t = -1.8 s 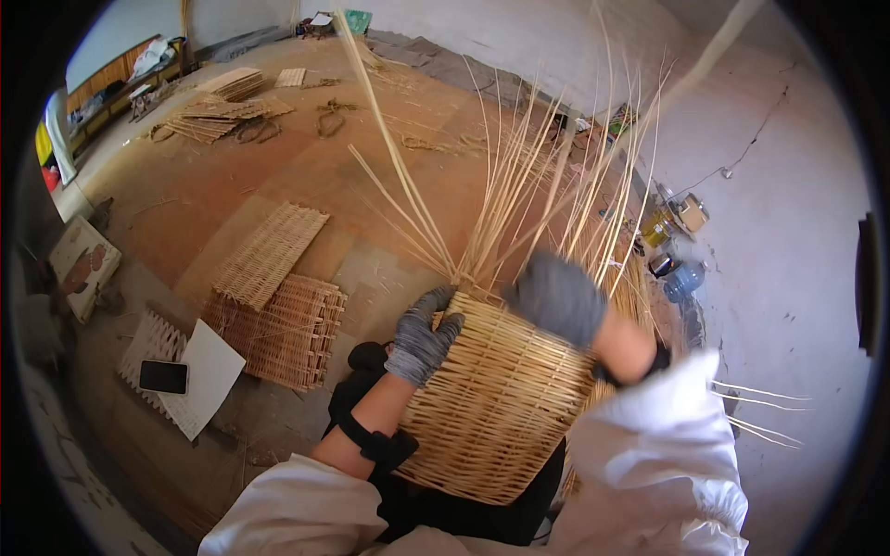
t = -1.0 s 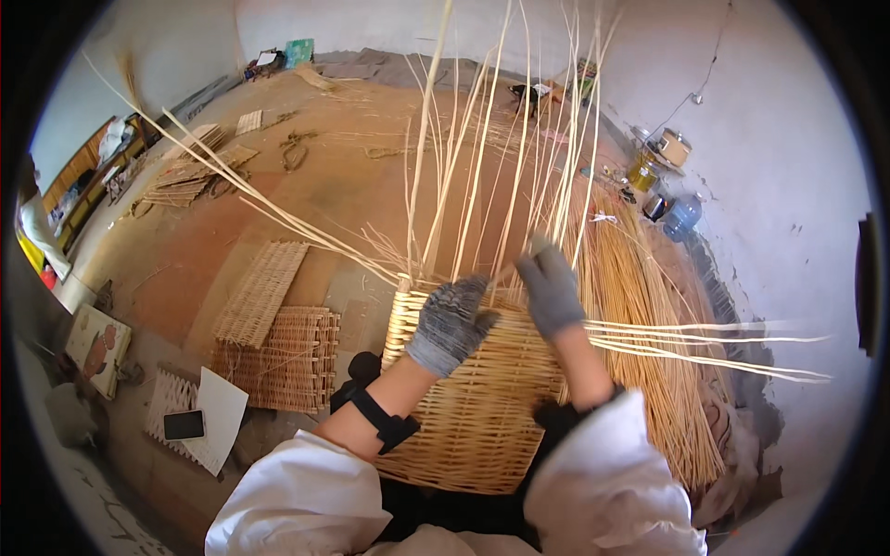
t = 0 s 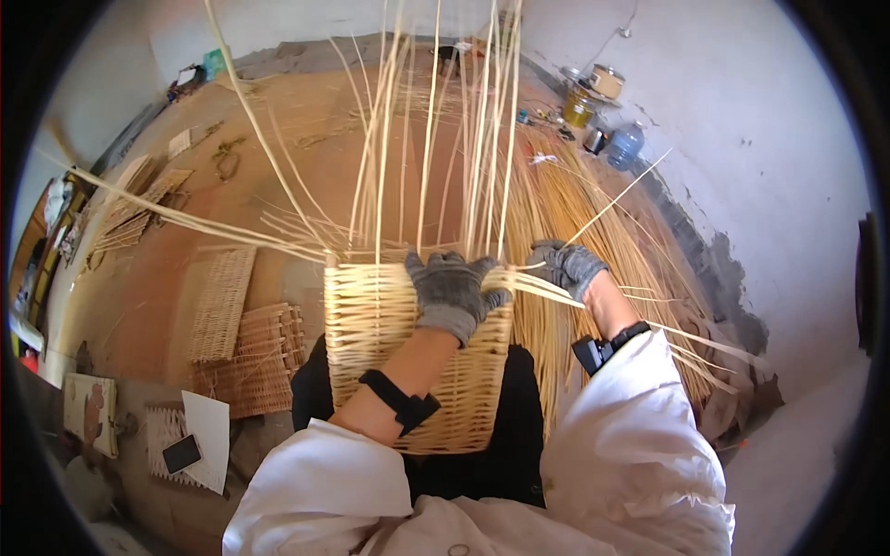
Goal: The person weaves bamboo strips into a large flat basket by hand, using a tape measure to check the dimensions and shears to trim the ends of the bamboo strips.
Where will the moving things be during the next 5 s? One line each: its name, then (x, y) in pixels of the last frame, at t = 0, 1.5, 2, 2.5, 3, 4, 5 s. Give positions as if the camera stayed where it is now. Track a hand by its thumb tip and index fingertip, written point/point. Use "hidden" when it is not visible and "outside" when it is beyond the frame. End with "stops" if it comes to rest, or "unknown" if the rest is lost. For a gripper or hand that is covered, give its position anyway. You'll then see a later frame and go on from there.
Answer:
woven bamboo basket with protruding strips: (417, 354) (435, 340) (422, 344) (424, 334) (412, 350) (409, 342) (383, 354)
left hand: (506, 296)/(482, 258) (469, 213)/(466, 206) (341, 293)/(319, 277) (341, 299)/(327, 287) (395, 278)/(365, 256) (369, 283)/(347, 265) (365, 280)/(338, 259)
right hand: (540, 252)/(532, 247) (472, 295)/(486, 259) (488, 302)/(491, 278) (257, 305)/(252, 271) (397, 180)/(418, 140) (351, 247)/(362, 238) (331, 272)/(331, 271)

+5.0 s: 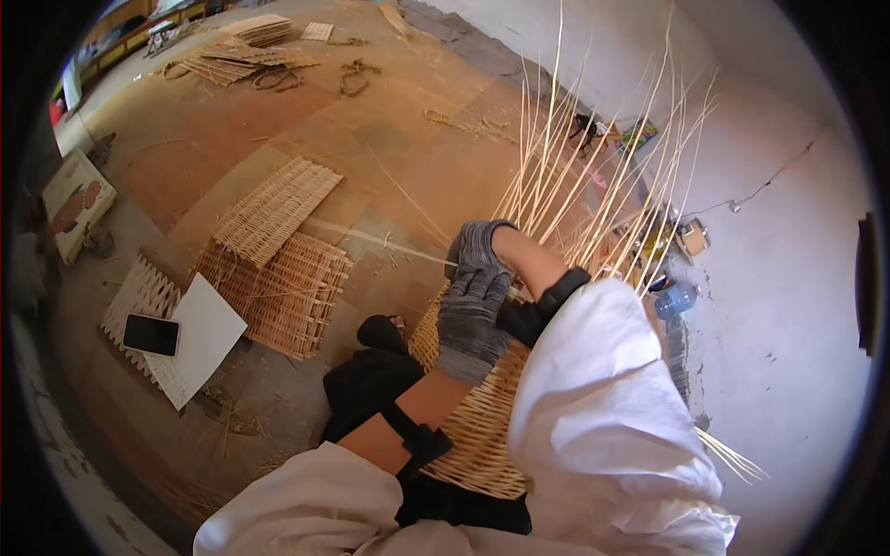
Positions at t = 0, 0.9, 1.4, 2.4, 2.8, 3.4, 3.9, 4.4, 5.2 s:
woven bamboo basket with protruding strips: (487, 389) (526, 403) (514, 398) (508, 389) (497, 377) (513, 395) (519, 400) (525, 397) (510, 386)
left hand: (509, 314)/(501, 279) (564, 351)/(562, 314) (588, 370)/(600, 327) (521, 323)/(508, 286) (518, 318)/(500, 284) (524, 293)/(512, 287) (575, 356)/(575, 317) (496, 284)/(505, 270) (488, 276)/(490, 278)
right hand: (459, 275)/(454, 272) (584, 308)/(590, 287) (628, 338)/(627, 329) (538, 277)/(543, 276) (503, 255)/(511, 263) (588, 273)/(592, 262) (608, 320)/(614, 298) (590, 405)/(589, 388) (501, 288)/(495, 247)

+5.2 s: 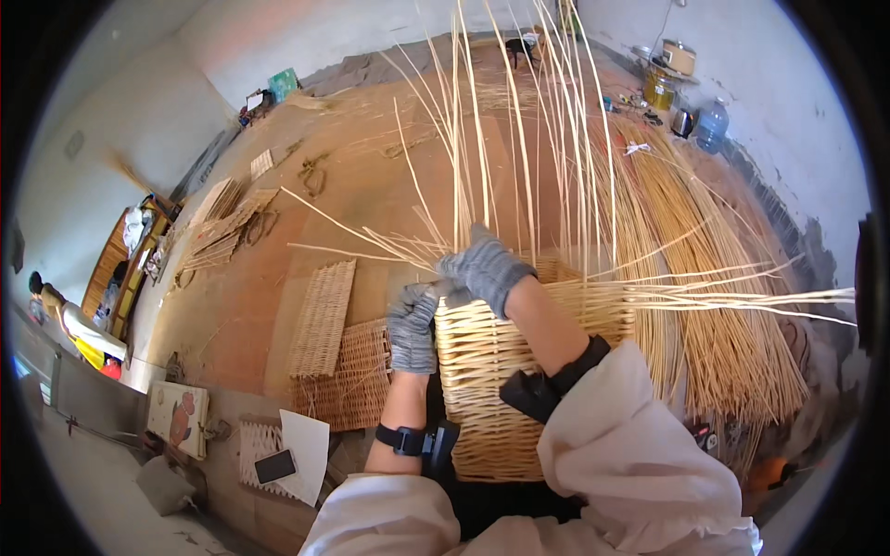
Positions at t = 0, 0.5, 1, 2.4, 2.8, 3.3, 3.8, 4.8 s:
woven bamboo basket with protruding strips: (521, 368) (530, 373) (532, 376) (531, 387) (532, 383) (496, 336) (516, 340) (518, 388)
left hand: (433, 292)/(437, 291) (456, 306)/(443, 293) (518, 312)/(498, 279) (503, 339)/(500, 310) (620, 318)/(598, 271) (609, 281)/(588, 257) (340, 255)/(347, 218) (412, 303)/(434, 308)
right hand: (455, 290)/(429, 260) (456, 271)/(461, 253) (546, 262)/(546, 251) (647, 265)/(640, 249) (652, 277)/(652, 257) (589, 405)/(595, 373) (697, 228)/(692, 220) (485, 255)/(483, 253)

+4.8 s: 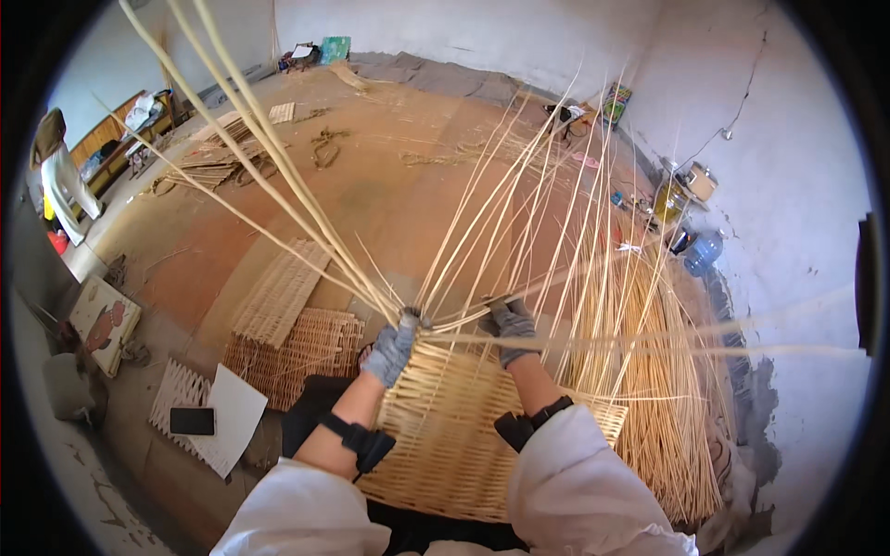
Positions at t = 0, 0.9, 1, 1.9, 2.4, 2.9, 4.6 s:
woven bamboo basket with protruding strips: (480, 424) (452, 417) (450, 416) (474, 413) (485, 439) (491, 427) (453, 408)
left hand: (408, 310)/(422, 323) (421, 339)/(407, 319) (420, 339)/(407, 318) (438, 347)/(424, 324) (464, 347)/(440, 344) (469, 345)/(442, 338) (408, 339)/(398, 318)
right hand: (493, 292)/(489, 290) (415, 291)/(424, 290) (422, 301)/(436, 304) (505, 327)/(500, 324) (601, 438)/(607, 446) (515, 283)/(529, 264) (480, 326)/(477, 328)

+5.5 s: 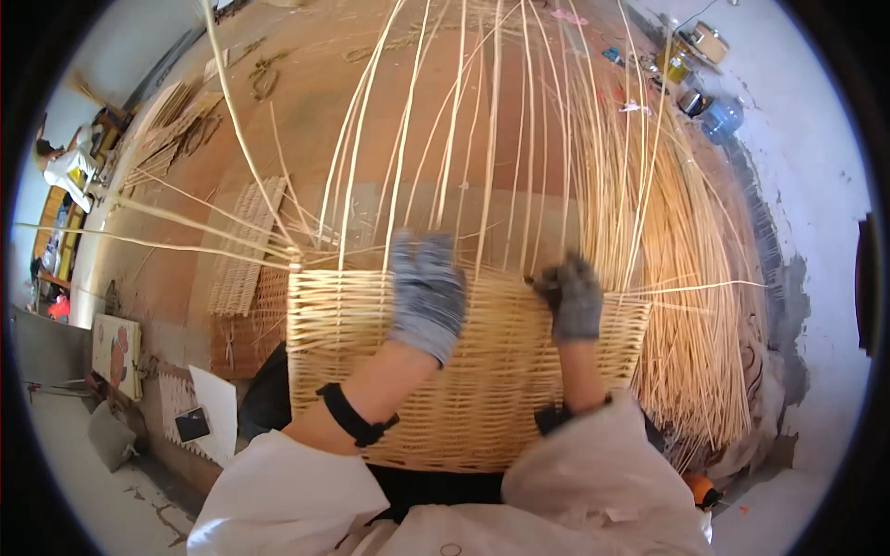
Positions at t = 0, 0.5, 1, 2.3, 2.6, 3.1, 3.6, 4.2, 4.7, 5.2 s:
woven bamboo basket with protruding strips: (466, 368) (452, 362) (437, 362) (460, 364) (427, 363) (414, 363) (453, 364) (456, 365) (447, 360) (426, 350)
left hand: (491, 307)/(483, 256) (427, 284)/(408, 249) (327, 284)/(319, 269) (370, 275)/(356, 251) (337, 284)/(318, 263) (334, 285)/(322, 265) (382, 274)/(396, 257) (454, 300)/(421, 243) (448, 290)/(432, 254) (309, 267)/(317, 247)
right hand: (550, 248)/(560, 226) (606, 281)/(618, 264) (372, 232)/(367, 240) (581, 294)/(588, 280) (372, 239)/(371, 236) (382, 215)/(382, 207) (445, 286)/(431, 275) (528, 258)/(526, 253) (570, 273)/(575, 258) (263, 260)/(267, 241)

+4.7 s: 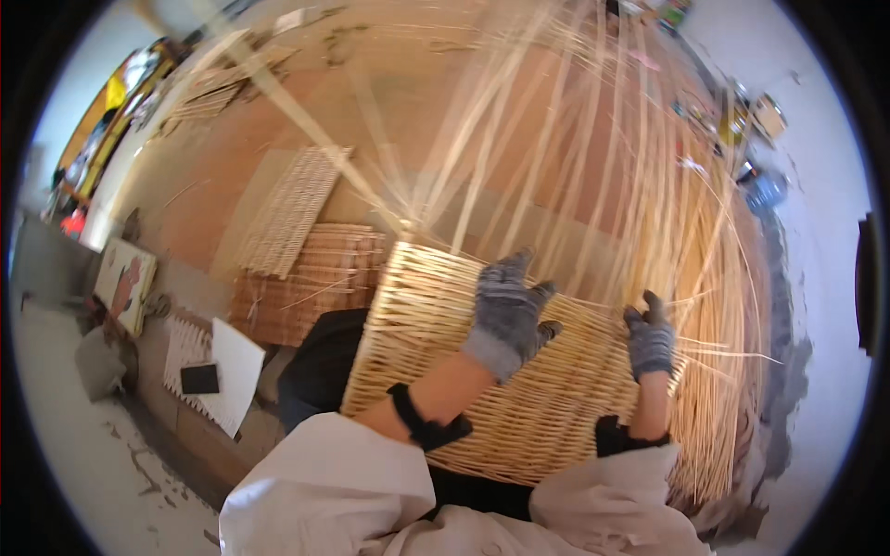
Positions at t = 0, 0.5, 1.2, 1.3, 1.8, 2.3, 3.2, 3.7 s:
woven bamboo basket with protruding strips: (503, 368) (494, 356) (499, 361) (501, 364) (493, 360) (465, 362) (465, 360) (484, 372)
left hand: (529, 303)/(519, 265) (392, 247)/(401, 229) (483, 284)/(464, 247) (526, 308)/(513, 261) (414, 249)/(391, 225) (435, 269)/(411, 247) (432, 256)/(429, 223) (431, 250)/(420, 231)
right hand: (627, 311)/(633, 298) (357, 228)/(365, 209) (567, 250)/(565, 242) (569, 255)/(571, 244) (568, 301)/(566, 289) (400, 240)/(408, 232) (476, 191)/(467, 200) (454, 231)/(446, 227)

